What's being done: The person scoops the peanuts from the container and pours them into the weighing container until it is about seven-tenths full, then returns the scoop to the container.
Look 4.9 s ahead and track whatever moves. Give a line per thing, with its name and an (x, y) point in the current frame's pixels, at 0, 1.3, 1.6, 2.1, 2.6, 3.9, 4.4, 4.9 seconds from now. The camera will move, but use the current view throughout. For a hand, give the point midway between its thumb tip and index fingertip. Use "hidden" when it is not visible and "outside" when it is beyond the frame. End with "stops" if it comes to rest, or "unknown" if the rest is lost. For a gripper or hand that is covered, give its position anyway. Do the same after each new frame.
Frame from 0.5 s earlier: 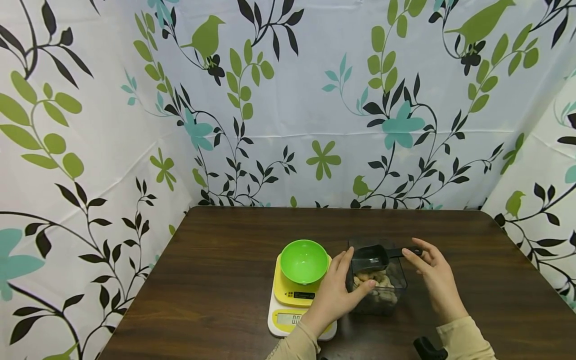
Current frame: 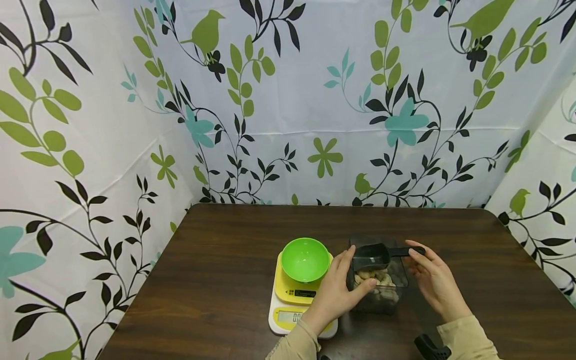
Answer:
black plastic scoop: (382, 255) (402, 249) (400, 251) (397, 251) (396, 252) (394, 263) stops
right hand: (403, 245) (413, 234) (404, 234) (402, 242) (404, 241) (404, 252) stops

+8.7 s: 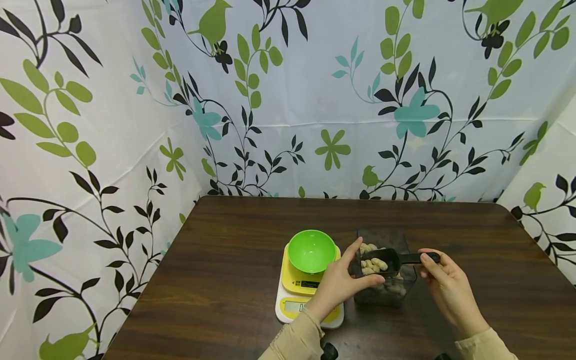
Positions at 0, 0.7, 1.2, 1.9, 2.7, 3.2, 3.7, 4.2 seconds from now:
black plastic scoop: (393, 260) (395, 262) (399, 262) (399, 243) (359, 229) (354, 230) (348, 239) (346, 246)
small scoopful of peanuts: (373, 265) (375, 264) (377, 261) (374, 243) (337, 230) (333, 233) (332, 245) (312, 258)
left hand: (366, 255) (365, 256) (363, 256) (347, 240) (304, 233) (302, 244) (304, 249) (303, 251)
right hand: (414, 254) (419, 260) (424, 263) (424, 245) (380, 227) (373, 225) (362, 230) (357, 234)

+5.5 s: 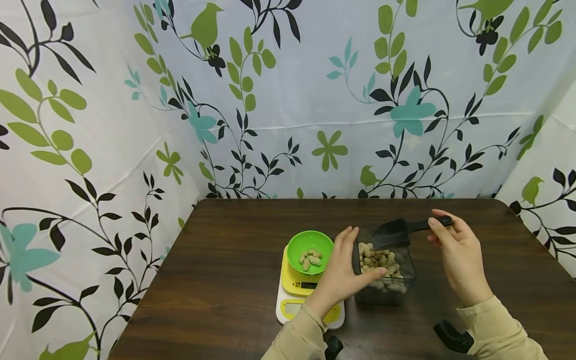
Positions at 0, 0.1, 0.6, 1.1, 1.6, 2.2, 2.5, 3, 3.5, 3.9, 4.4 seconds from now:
black plastic scoop: (403, 231) (405, 232) (400, 241) (394, 245) (392, 248) (395, 246) (396, 246) (396, 245) (393, 252) stops
right hand: (424, 216) (424, 219) (405, 224) (394, 236) (398, 239) (410, 241) (409, 239) (407, 237) (404, 239) (403, 241) (405, 245)

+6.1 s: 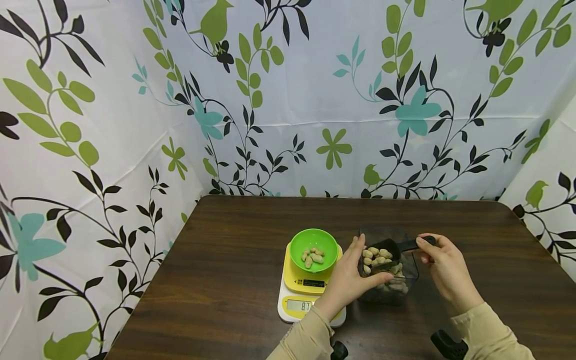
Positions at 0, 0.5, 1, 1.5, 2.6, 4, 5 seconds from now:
black plastic scoop: (394, 249) (396, 249) (400, 250) (401, 250) (398, 233) (351, 232) (350, 237)
large scoopful of peanuts: (378, 256) (379, 252) (381, 252) (382, 251) (375, 235) (336, 233) (312, 254)
right hand: (411, 238) (415, 238) (423, 241) (424, 243) (420, 227) (371, 223) (366, 223)

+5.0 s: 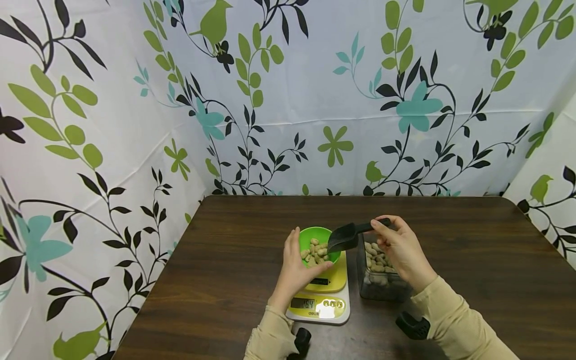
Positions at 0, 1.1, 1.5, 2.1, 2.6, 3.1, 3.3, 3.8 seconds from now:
black plastic scoop: (352, 234) (400, 214) (406, 225) (400, 238) (393, 247) (391, 248) (389, 248) (386, 252)
left hand: (310, 242) (348, 233) (370, 241) (374, 247) (373, 247) unknown
right hand: (368, 220) (423, 201) (427, 209) (410, 219) (404, 222) (403, 233) (397, 238) (390, 248)

